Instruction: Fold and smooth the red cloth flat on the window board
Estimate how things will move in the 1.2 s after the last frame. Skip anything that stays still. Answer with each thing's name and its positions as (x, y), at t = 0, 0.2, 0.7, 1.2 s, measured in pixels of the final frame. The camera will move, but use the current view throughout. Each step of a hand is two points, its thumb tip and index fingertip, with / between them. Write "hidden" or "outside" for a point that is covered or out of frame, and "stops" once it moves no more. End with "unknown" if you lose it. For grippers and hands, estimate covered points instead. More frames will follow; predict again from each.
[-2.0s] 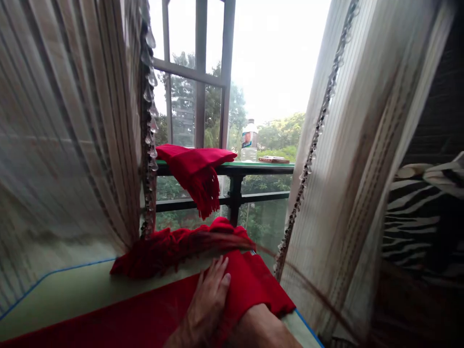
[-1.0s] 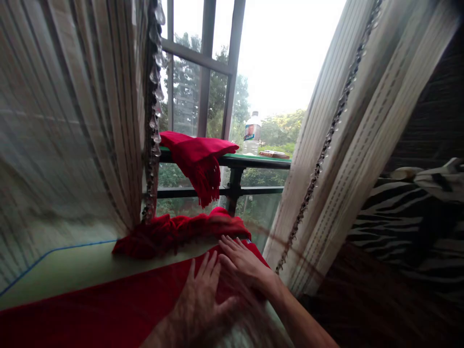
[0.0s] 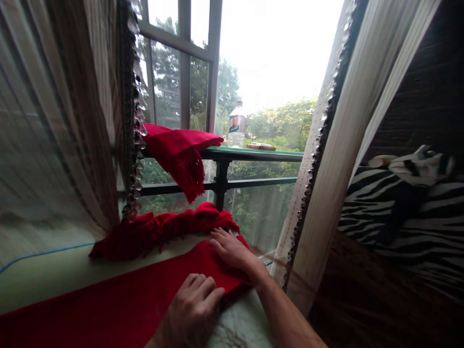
long flat red cloth: (127, 304) (129, 304) (127, 306) (115, 311)
left hand: (217, 296)/(225, 297) (219, 297)/(226, 298) (220, 299)/(224, 298) (191, 281)/(189, 258)
right hand: (209, 245)/(208, 235) (209, 247)/(208, 236) (199, 260)/(194, 241) (199, 259)/(196, 243)

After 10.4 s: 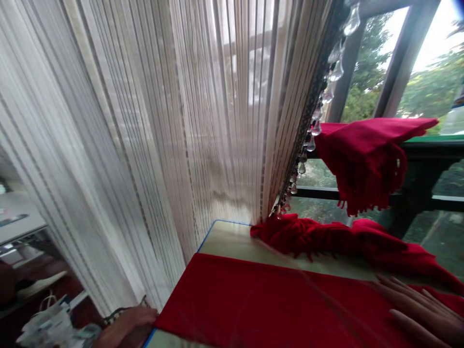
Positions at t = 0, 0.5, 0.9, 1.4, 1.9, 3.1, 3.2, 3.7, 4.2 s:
long flat red cloth: hidden hidden (298, 313) (295, 312) (304, 300) (289, 301) (290, 299) (293, 303) (295, 300)

